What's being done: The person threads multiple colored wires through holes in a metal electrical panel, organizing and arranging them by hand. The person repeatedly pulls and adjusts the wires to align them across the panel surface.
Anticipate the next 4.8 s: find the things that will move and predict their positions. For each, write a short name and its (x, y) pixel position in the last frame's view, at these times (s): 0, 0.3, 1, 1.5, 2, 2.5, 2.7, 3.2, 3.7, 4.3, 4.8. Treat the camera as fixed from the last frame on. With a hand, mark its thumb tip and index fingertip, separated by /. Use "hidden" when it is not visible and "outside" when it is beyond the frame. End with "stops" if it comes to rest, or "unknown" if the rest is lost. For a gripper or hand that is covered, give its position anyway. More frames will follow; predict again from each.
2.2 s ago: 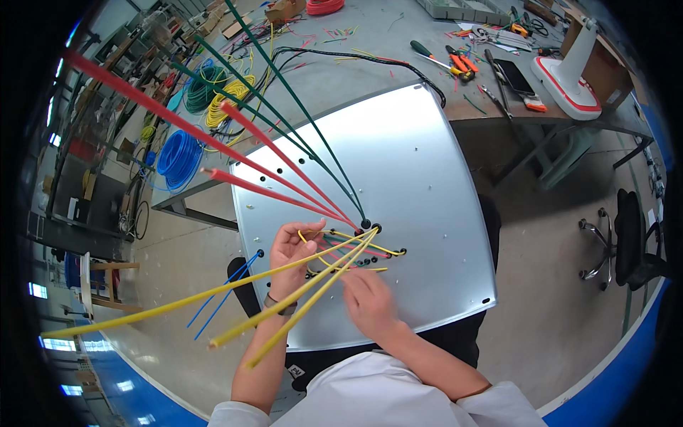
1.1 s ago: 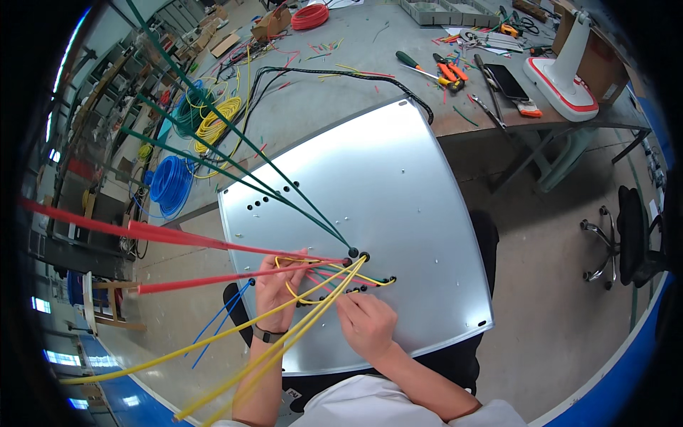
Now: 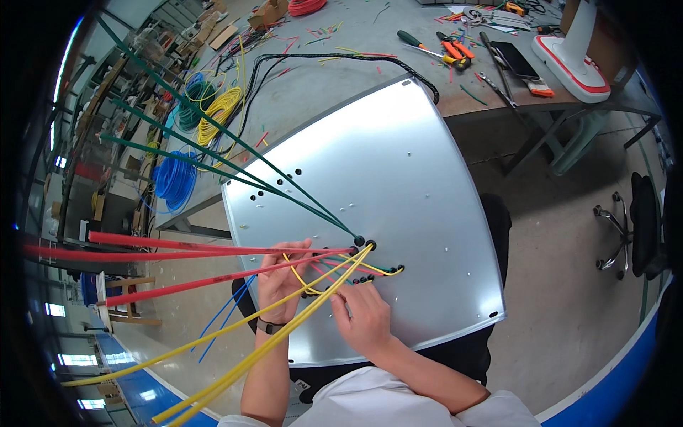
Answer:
yellow wire: (314, 290) (314, 290) (325, 292) (334, 283) (366, 277) (365, 257) (358, 250) (358, 250) hidden hidden hidden
left hand: (285, 264)/(285, 243) (287, 266)/(285, 244) (301, 274)/(298, 255) (309, 271)/(303, 254) (355, 288)/(343, 282) (378, 292)/(373, 272) (383, 303)/(377, 266) (403, 296)/(403, 251) (411, 305)/(429, 255) (430, 299)/(456, 255) (399, 304)/(425, 265)
right hand: (333, 297)/(336, 291) (335, 296)/(338, 290) (350, 302)/(354, 291) (364, 287)/(363, 279) (384, 285)/(387, 279) (444, 254)/(443, 249) (436, 242)/(434, 238) (449, 212)/(446, 207) (494, 191)/(491, 188) (472, 205)/(473, 225) (473, 205)/(472, 220)

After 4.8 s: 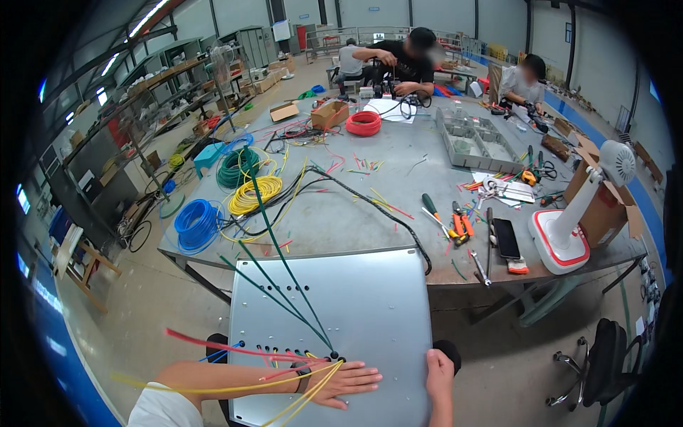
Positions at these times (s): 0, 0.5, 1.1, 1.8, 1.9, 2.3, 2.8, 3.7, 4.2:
green wire: (280, 251) (280, 251) (280, 251) (280, 251) (280, 251) (280, 251) (323, 255) (357, 254) (303, 299)
left hand: (347, 406)/(378, 384) (351, 402)/(380, 383) (360, 402)/(387, 382) (328, 358)/(331, 351) (333, 359)/(337, 351) (330, 361)/(338, 355) (337, 341)/(338, 339) (328, 339)/(332, 333) (322, 336)/(324, 331)
right hand: (430, 350)/(426, 360) (433, 347)/(434, 362) (441, 350)/(445, 346) (382, 375)/(382, 376) (377, 374)/(377, 372) (365, 382)/(366, 377) (357, 349)/(358, 341) (350, 345)/(346, 346) (340, 348)/(337, 338)

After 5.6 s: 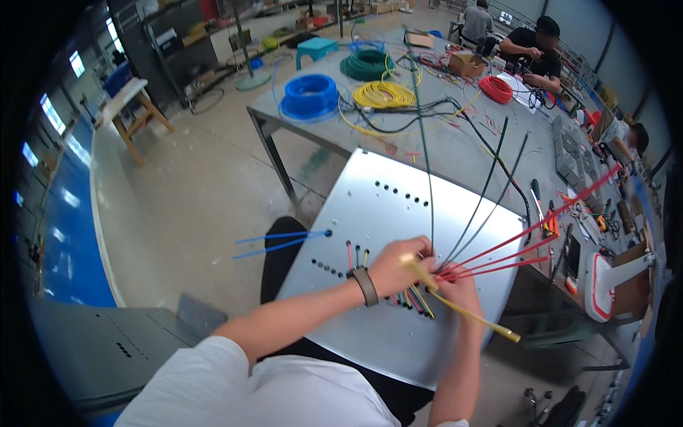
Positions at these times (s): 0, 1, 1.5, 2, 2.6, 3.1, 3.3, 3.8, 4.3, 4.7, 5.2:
green wire: (429, 171) (427, 193) (481, 181) (492, 230) (504, 245) (422, 200) (411, 192) (383, 188) (431, 252) (410, 228) (404, 230)
left hand: (432, 260)/(428, 257) (427, 240)/(420, 240) (439, 255)/(437, 254) (446, 267)/(444, 265) (449, 283)/(452, 278) (438, 260)/(439, 272) (432, 242)/(430, 261) (414, 233)/(407, 260) (404, 260)/(395, 285) (402, 252)/(394, 279) (397, 251)/(389, 275)
right hand: (430, 278)/(431, 276) (448, 302)/(439, 282) (441, 289)/(442, 288) (440, 296)/(440, 293) (435, 300)/(433, 292) (413, 286)/(411, 283) (411, 274)/(410, 277) (406, 275)/(405, 276) (393, 291)/(395, 287) (419, 284)/(413, 274) (622, 261)/(630, 279)

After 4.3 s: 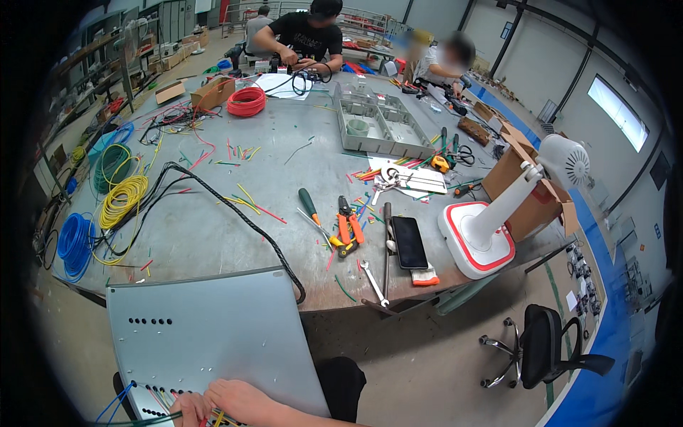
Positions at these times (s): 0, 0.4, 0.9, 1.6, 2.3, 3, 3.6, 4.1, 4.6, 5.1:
white and red desk fan: (506, 205) (506, 205) (512, 199) (563, 281) (441, 397) (434, 341) (442, 340) stops
black smartphone: (409, 242) (409, 242) (409, 242) (409, 242) (409, 242) (409, 242) (409, 242) (420, 235) (426, 236) (426, 236)
green wire: (139, 422) (113, 409) (121, 404) (125, 402) (109, 397) (89, 390) (98, 402) (86, 386) (115, 360) (201, 364)
left hand: (178, 395)/(195, 414) (171, 389)/(190, 409) (172, 386)/(188, 404) (166, 383)/(185, 406) (146, 369)/(159, 391) (141, 381)/(168, 404) (157, 386)/(182, 410) (174, 385)/(196, 402) (192, 376)/(209, 396) (213, 385)/(224, 394)
right hand: (216, 405)/(215, 401) (215, 402)/(208, 392) (491, 192)/(517, 199) (573, 271)/(568, 266) (462, 386)/(466, 386) (427, 339)/(440, 339) (437, 324)/(443, 318) (423, 262)/(419, 239) (409, 296)/(411, 284) (249, 391)/(244, 383)

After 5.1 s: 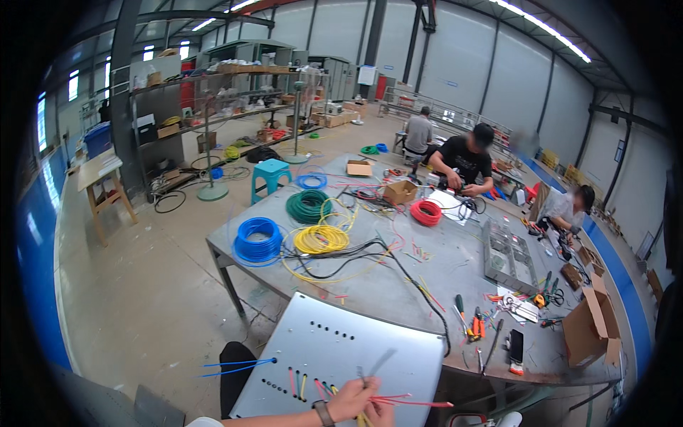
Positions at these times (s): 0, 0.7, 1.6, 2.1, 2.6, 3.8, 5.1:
green wire: (374, 368) (398, 334) (350, 312) (330, 318) (332, 326) (312, 321) (324, 324)
left hand: (376, 383)/(372, 392) (371, 389)/(372, 388) (359, 377)/(357, 376) (352, 370)/(350, 369) (348, 359)/(344, 359) (309, 328)/(310, 319) (314, 339)/(325, 321)
right hand: (363, 404)/(361, 398) (370, 398)/(371, 396) (381, 386)/(378, 384) (365, 392)/(367, 391) (362, 392)/(368, 390) (325, 333)/(326, 337) (334, 337)/(332, 336)

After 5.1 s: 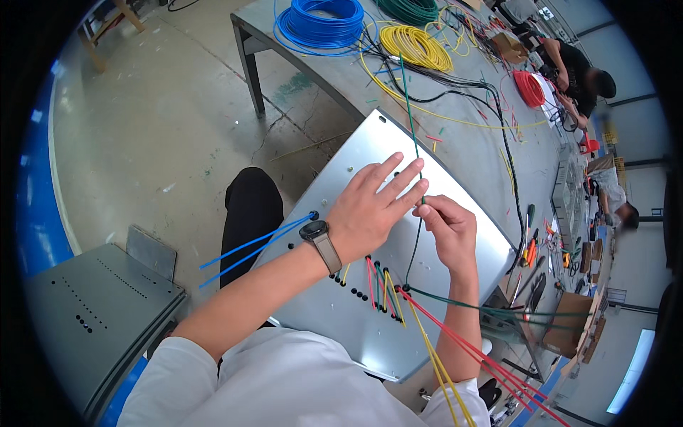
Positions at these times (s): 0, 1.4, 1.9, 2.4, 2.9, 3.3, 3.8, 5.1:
green wire: (420, 187) (425, 231) (419, 230) (404, 232) stops
red wire: (486, 354) (486, 354) (486, 354) (486, 354) (486, 354) (486, 354) (505, 378) (408, 172)
left hand: (391, 203)/(423, 184) (428, 274)/(446, 248) (428, 274)/(442, 250) (371, 259)/(380, 240) (393, 310)/(394, 303) (415, 308)/(415, 300) (417, 310)/(416, 303) (406, 265)/(396, 262)
right hand: (420, 208)/(415, 204) (443, 274)/(441, 266) (444, 275)/(440, 267) (409, 185)/(414, 190) (427, 197)/(428, 198) (448, 289)/(446, 288) (433, 303)/(433, 299) (421, 301)/(416, 302)

